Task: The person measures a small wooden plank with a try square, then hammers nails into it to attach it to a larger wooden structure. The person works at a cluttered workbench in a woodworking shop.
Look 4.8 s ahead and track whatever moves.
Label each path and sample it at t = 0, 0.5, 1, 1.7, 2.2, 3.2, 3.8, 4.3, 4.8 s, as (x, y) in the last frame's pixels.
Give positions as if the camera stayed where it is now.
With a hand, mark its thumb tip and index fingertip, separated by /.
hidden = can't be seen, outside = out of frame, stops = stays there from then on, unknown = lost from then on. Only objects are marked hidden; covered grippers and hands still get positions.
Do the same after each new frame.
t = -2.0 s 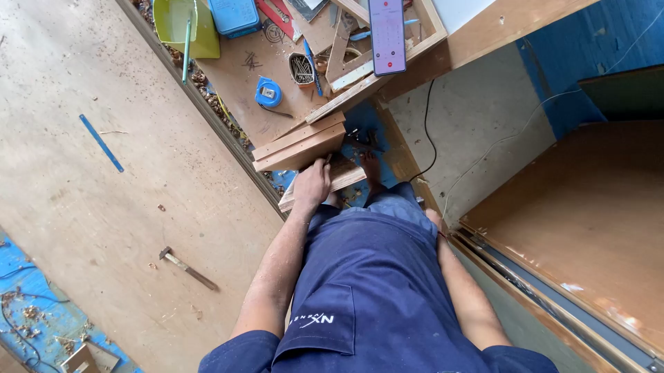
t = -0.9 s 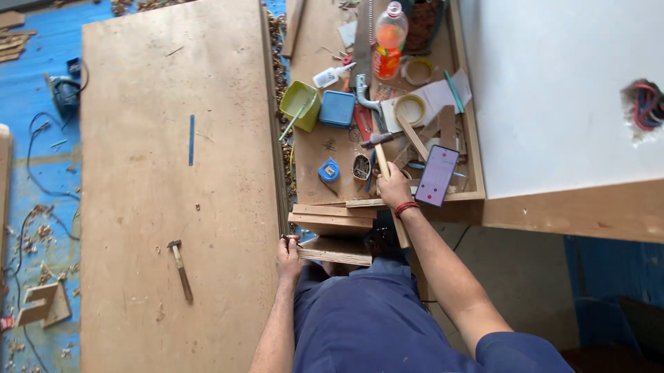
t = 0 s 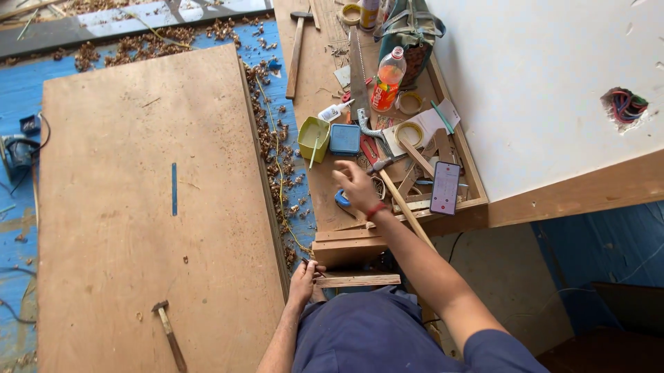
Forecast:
small plywood board: (357, 281) (351, 280) (351, 277) (351, 279) (351, 281) (363, 266) (369, 269) (369, 270) (391, 266)
green glue toothbrush: (314, 150) (331, 153) (314, 143) (333, 155) (333, 150) (396, 274) (369, 275) (391, 278) (418, 278)
left hand: (310, 262)/(317, 263) (305, 263)/(313, 265) (309, 258)/(316, 262) (319, 257)/(324, 262) (315, 264)/(322, 268) (314, 260)/(321, 259) (317, 267)/(319, 263) (322, 260)/(324, 258) (372, 256)/(368, 254)
right hand: (337, 171)/(338, 163) (340, 171)/(337, 164) (325, 148)/(325, 148) (343, 176)/(341, 173) (339, 173)/(340, 166) (416, 292)/(407, 280) (392, 285)/(383, 276) (417, 292)/(408, 281) (441, 295)/(431, 284)

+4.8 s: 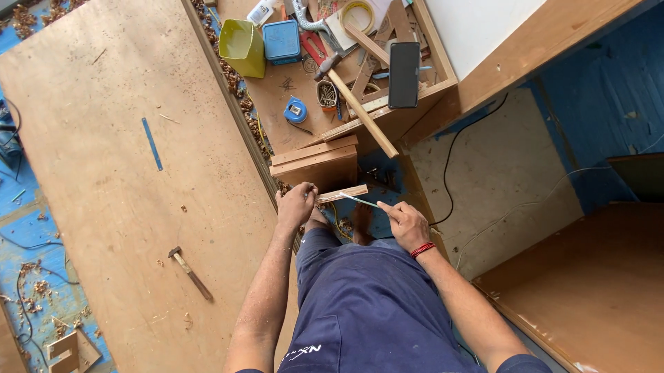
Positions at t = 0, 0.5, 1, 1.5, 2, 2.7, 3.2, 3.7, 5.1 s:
small plywood board: (336, 195) (333, 198) (315, 198) (296, 201) (301, 201) (296, 201) stops
green glue toothbrush: (361, 201) (373, 201) (355, 203) (318, 213) (311, 223) (318, 224) (333, 221) (334, 223) (340, 217)
left hand: (312, 189)/(311, 188) (315, 194)/(311, 194) (272, 194)/(275, 192) (248, 208)/(256, 204) (259, 217)/(267, 202) (264, 214)/(271, 201) (266, 217)/(276, 202) stops
right hand: (389, 213)/(377, 204) (396, 216)/(388, 206) (376, 220)/(369, 208) (334, 233)/(330, 221) (322, 243)/(321, 232) (323, 247)/(324, 236) (334, 244)/(338, 230) (335, 244)/(339, 230) (344, 246)/(345, 229)

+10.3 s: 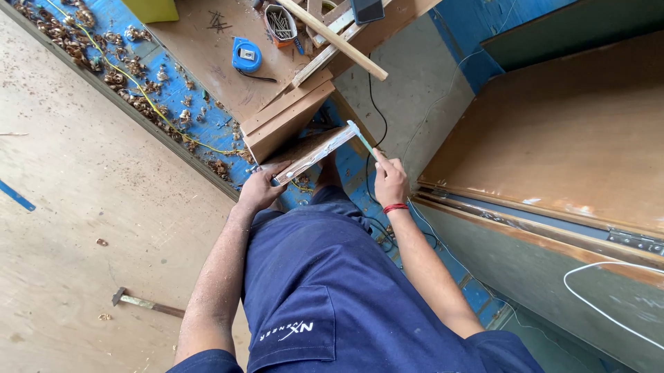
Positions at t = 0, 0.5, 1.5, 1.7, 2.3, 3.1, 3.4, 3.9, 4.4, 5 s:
green glue toothbrush: (363, 140) (344, 163) (340, 157) (316, 180) (307, 185) (311, 163) (298, 182) (298, 177) (287, 184) (319, 168)
right hand: (376, 167)/(372, 154) (363, 182)/(354, 169) (355, 178)/(351, 163) (339, 195)/(329, 182) (332, 201)/(322, 188) (334, 182)/(322, 171) (322, 197)/(313, 183) (319, 198)/(309, 184) (315, 199)/(304, 185) (336, 192)/(328, 177)

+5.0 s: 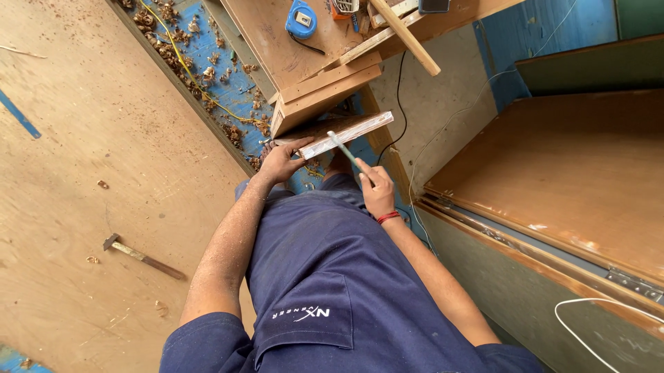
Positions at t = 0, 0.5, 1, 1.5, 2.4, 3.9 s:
small plywood board: (343, 134) (340, 134) (340, 133) (342, 132) (329, 132) (315, 108)
green glue toothbrush: (345, 151) (378, 128) (392, 121) (398, 135) (342, 68) outside
smartphone: (434, 6) (434, 6) (434, 6) (434, 6) (434, 6) outside
left hand: (310, 161)/(312, 139) (308, 160)/(308, 137) (306, 160)/(308, 138) (307, 161)/(309, 137) (305, 150)/(304, 131) (291, 124)/(270, 113)
right hand: (358, 178)/(355, 162) (385, 157)/(387, 139) (405, 152)/(403, 133) (406, 159)/(408, 142) (369, 94)/(361, 71) outside

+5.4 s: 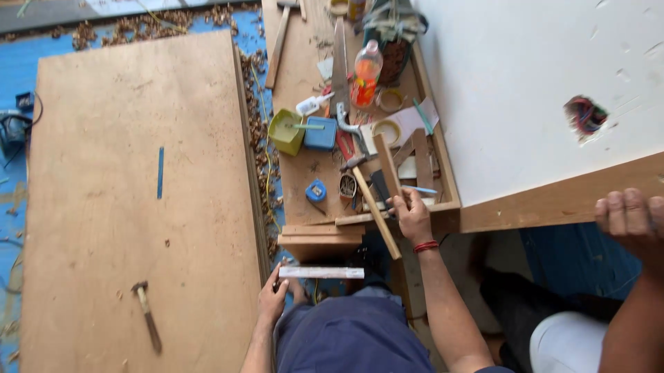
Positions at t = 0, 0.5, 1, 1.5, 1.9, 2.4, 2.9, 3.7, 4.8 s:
small plywood board: (322, 273) (304, 278) (298, 283) (293, 279) (294, 278) (304, 277) (305, 278) (307, 272) (308, 269)
thin wooden edging strip: (389, 171) (308, 267) (297, 281) (290, 284) (291, 283) (301, 282) stops
left hand: (288, 282)/(280, 264) (266, 283)/(272, 272) (259, 279)/(270, 272) (269, 292)/(266, 269) (267, 287)/(267, 273) (265, 283)/(267, 271) (264, 287)/(266, 273) (262, 284)/(260, 278) (266, 287)/(267, 279)
right hand: (400, 196)/(401, 191) (336, 279)/(333, 261) (327, 290)/(325, 277) (322, 291)/(319, 278) (326, 290)/(319, 278) (334, 296)/(340, 273) (346, 288)/(349, 283) stops

